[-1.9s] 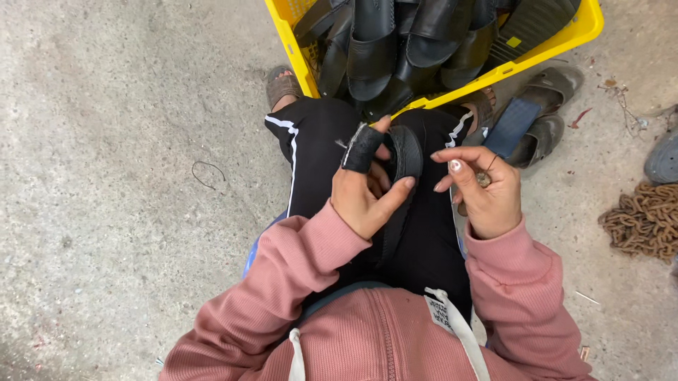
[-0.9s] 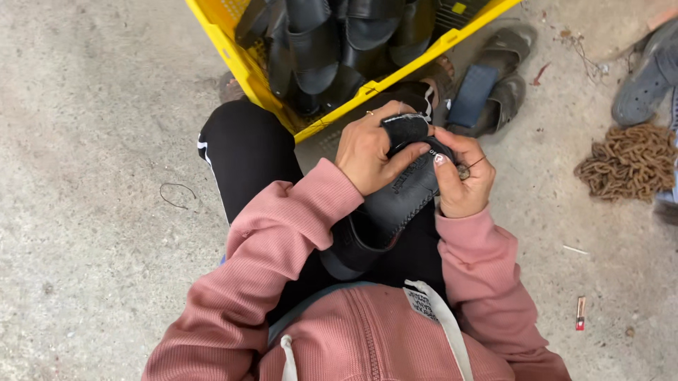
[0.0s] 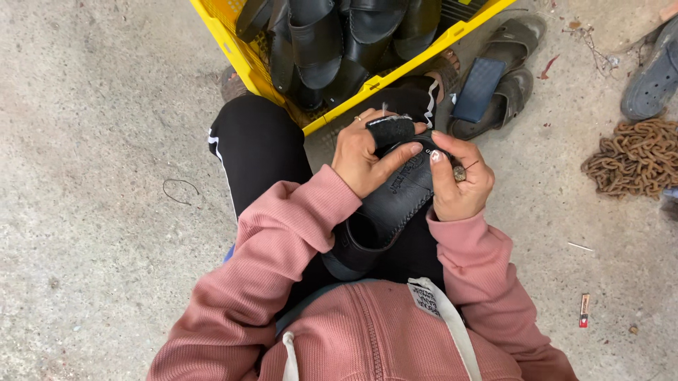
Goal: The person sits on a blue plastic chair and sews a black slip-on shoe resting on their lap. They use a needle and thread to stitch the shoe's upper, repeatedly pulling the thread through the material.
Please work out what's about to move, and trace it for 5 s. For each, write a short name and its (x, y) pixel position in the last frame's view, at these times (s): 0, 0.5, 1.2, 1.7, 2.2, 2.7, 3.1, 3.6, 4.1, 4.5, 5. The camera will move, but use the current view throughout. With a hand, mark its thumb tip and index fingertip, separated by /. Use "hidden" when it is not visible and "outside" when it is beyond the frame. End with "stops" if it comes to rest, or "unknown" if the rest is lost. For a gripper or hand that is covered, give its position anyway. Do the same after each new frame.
black slip-on sandal: (388, 206) (389, 199) (389, 187) (390, 186) (404, 197) (357, 210) (357, 200) stops
wooden-handled sewing awl: (459, 173) (463, 168) (477, 175) (478, 175) (479, 175) (437, 169) (410, 165) (412, 191) (433, 178) (454, 135) (431, 179)
black sewing thread: (471, 165) (471, 158) (341, 178) (341, 178) (228, 210) (158, 230) (306, 199) stops
yellow plastic crate of sandals: (344, 44) (344, 44) (344, 44) (344, 44) (344, 44) (344, 44) (344, 44) (344, 44) (344, 44) outside (303, 81)
left hand: (419, 144)/(421, 124) (390, 142)/(392, 122) (417, 240)/(399, 248) (421, 246)/(418, 247) (335, 277)/(349, 270) outside (367, 212)/(324, 127) (364, 209)/(333, 133) (228, 61)/(204, 75) (253, 65)/(236, 64) (243, 62)/(234, 53)
right hand: (437, 150)/(438, 136) (443, 151)/(440, 133) (457, 166)/(455, 169) (378, 314)/(354, 306) (448, 157)/(439, 132) (351, 152)/(346, 139) (409, 177)/(401, 159) (407, 200)/(377, 185) (427, 182)/(401, 158) (450, 139)/(439, 112) (420, 177)/(399, 161)

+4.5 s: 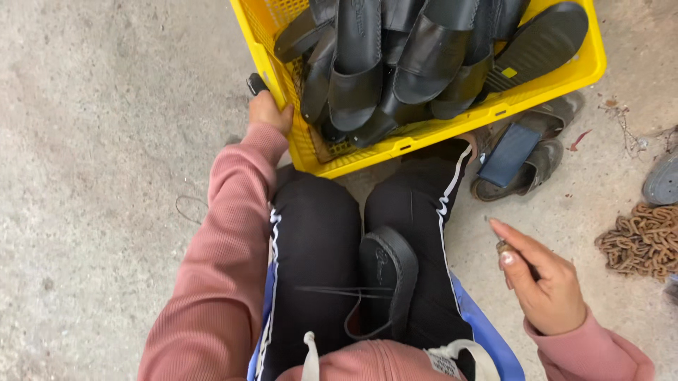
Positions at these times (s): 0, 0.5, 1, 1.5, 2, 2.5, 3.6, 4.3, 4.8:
black slip-on sandal: (386, 286) (386, 286) (386, 286) (386, 286) (386, 286) (402, 288) (403, 293) (412, 287) (412, 288)
wooden-handled sewing awl: (511, 254) (488, 309) (473, 360) (505, 339) (460, 374) (465, 322) (446, 316) (487, 329) (470, 320)
black sewing thread: (339, 290) (339, 290) (341, 292) (342, 295) (340, 310) (386, 306) (390, 313) hidden hidden
yellow plastic crate of sandals: (418, 69) (363, 184) stops
left hand: (292, 106)/(275, 102) (306, 151)/(296, 137) outside/(407, 324) (270, 281)/(265, 286) (415, 379)/(409, 370) (412, 348)/(394, 254) (377, 311)/(375, 289) (424, 328)/(405, 243) (425, 330)/(408, 243)
right hand: (505, 256)/(497, 224) (475, 300)/(456, 282) (452, 356)/(449, 333) (489, 343)/(493, 321) outside/(436, 354) (457, 324)/(433, 301) (431, 321)/(433, 304) (474, 329)/(453, 298) (459, 319)/(440, 291)

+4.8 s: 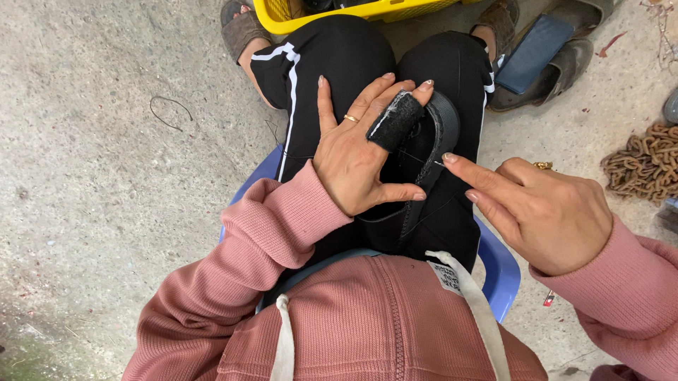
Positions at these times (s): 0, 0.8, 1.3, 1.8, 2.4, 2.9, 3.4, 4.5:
wooden-handled sewing awl: (487, 188) (469, 175) (463, 179) (471, 179) (591, 230) (501, 186) (474, 180) hidden
black sewing thread: hidden hidden (399, 174) (410, 163) (481, 187) (448, 171) (452, 159) (573, 132)
left hand: (434, 201)/(424, 91) (434, 196)/(421, 90) (382, 175)/(383, 173) (401, 172)/(410, 123) (424, 160)/(450, 137) (451, 178)/(469, 123) (455, 167)/(465, 118) (374, 206)/(323, 207)
right hand: (473, 190)/(454, 159) (451, 177)/(444, 151) (446, 178)/(447, 135) (449, 180)/(442, 142) (576, 244)/(542, 201) (463, 172)/(468, 176) (495, 131)/(483, 155) (610, 165)/(617, 126)

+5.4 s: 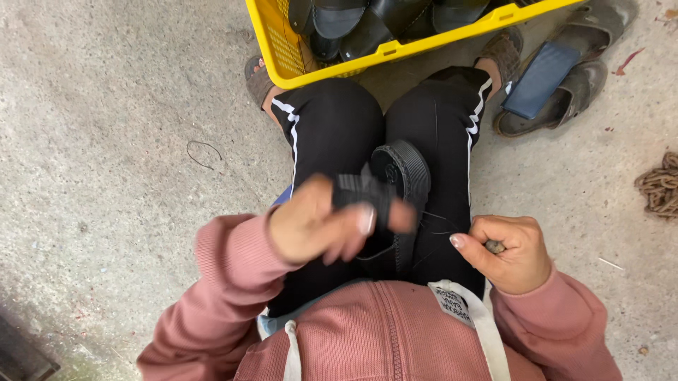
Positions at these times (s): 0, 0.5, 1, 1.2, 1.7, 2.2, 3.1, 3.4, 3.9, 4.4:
black slip-on sandal: (400, 199) (400, 199) (400, 199) (400, 199) (405, 208) (405, 210) (404, 204) (405, 205) (407, 208) (402, 219)
wooden-handled sewing awl: (494, 247) (474, 224) (479, 227) (474, 225) (474, 224) (455, 219) (447, 220) (445, 216) (606, 282) (471, 242)
black sewing thread: (436, 224) (365, 127) (266, 166) (333, 169) (333, 169) (333, 169) (351, 209) (395, 207) (489, 226) (439, 221)
left hand: (368, 219)/(401, 216) outside/(308, 37) (163, 126)/(156, 121) (232, 145)/(212, 121) (418, 231)/(406, 148) (419, 231)/(406, 152) (357, 278)/(365, 271) (390, 217)/(385, 208) (402, 201)/(426, 182) (380, 206)/(382, 180)
right hand: (456, 233)/(488, 257) (444, 206)/(466, 240) (473, 239)/(453, 202) (467, 228)/(435, 204) (477, 230)/(441, 204) (438, 224)/(427, 201) (440, 219)/(425, 184) (436, 215)/(422, 185) (575, 282)/(545, 235) (427, 226)/(446, 224)

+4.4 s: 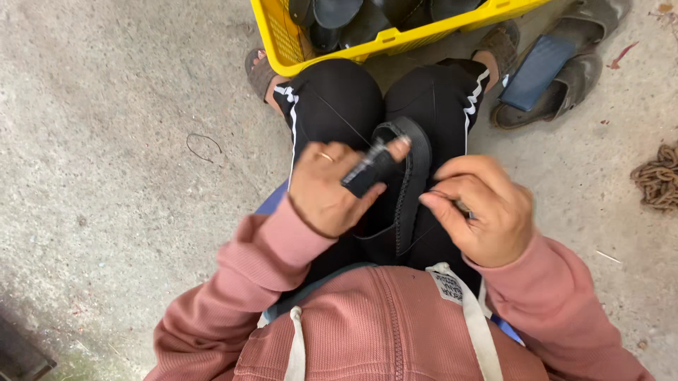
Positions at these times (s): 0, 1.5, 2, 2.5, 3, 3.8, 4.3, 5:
black slip-on sandal: (398, 190) (401, 175) (401, 175) (396, 196) (416, 206) (404, 181) (415, 174) (404, 173)
wooden-handled sewing awl: (466, 210) (532, 170) (502, 206) (489, 192) (476, 180) (476, 209) (489, 197) (451, 190)
black sewing thread: (434, 192) (442, 179) (354, 92) (224, 138) (392, 200) (390, 183) (390, 183) (379, 186)
left hand: (377, 177)/(379, 148) (371, 181)/(395, 172) outside/(300, 18) outside (341, 223)/(320, 217) (420, 207)/(405, 113) (436, 197)/(419, 109) (372, 245)/(377, 221)
right hand: (422, 196)/(441, 193) (508, 170)/(508, 121) (518, 171)/(514, 205) (402, 137)/(410, 92) (436, 159)/(443, 133) (467, 212)/(441, 181) (479, 202)/(448, 174) (432, 186)/(448, 188)

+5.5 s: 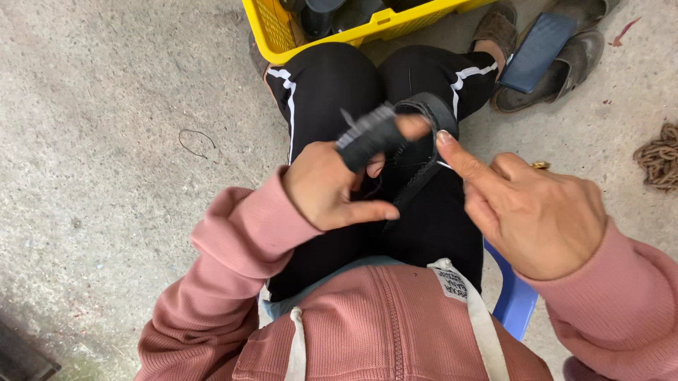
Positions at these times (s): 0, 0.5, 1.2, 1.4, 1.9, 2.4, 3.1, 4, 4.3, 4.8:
black slip-on sandal: (411, 161) (399, 173) (404, 157) (404, 157) (404, 157) (404, 157) (403, 160) (398, 169) stops
wooden-handled sewing awl: (477, 184) (555, 305) (516, 252) (514, 230) (509, 178) (582, 151) (473, 181) (475, 209) (475, 209) (461, 181)
black sewing thread: (397, 159) (438, 190) (474, 198) (507, 146) (451, 171) (499, 178) (489, 132) hidden hidden (394, 163)
left hand: (396, 198)/(399, 125) (370, 119)/(401, 104) (402, 225)/(421, 189) (374, 212)/(340, 216) outside/(402, 6) (412, 175)/(376, 164) (423, 187)/(408, 85) (401, 185)/(355, 192) (376, 227)/(383, 223) (392, 178)/(397, 122)
right hand: (472, 186)/(443, 147) (543, 285)/(508, 274) (494, 235)/(483, 182) (594, 153)/(614, 104) (524, 172)/(512, 194) (539, 155)/(551, 140) (476, 187)/(445, 156) (428, 238)/(413, 229) (411, 252)/(410, 228) (445, 179)/(429, 143)

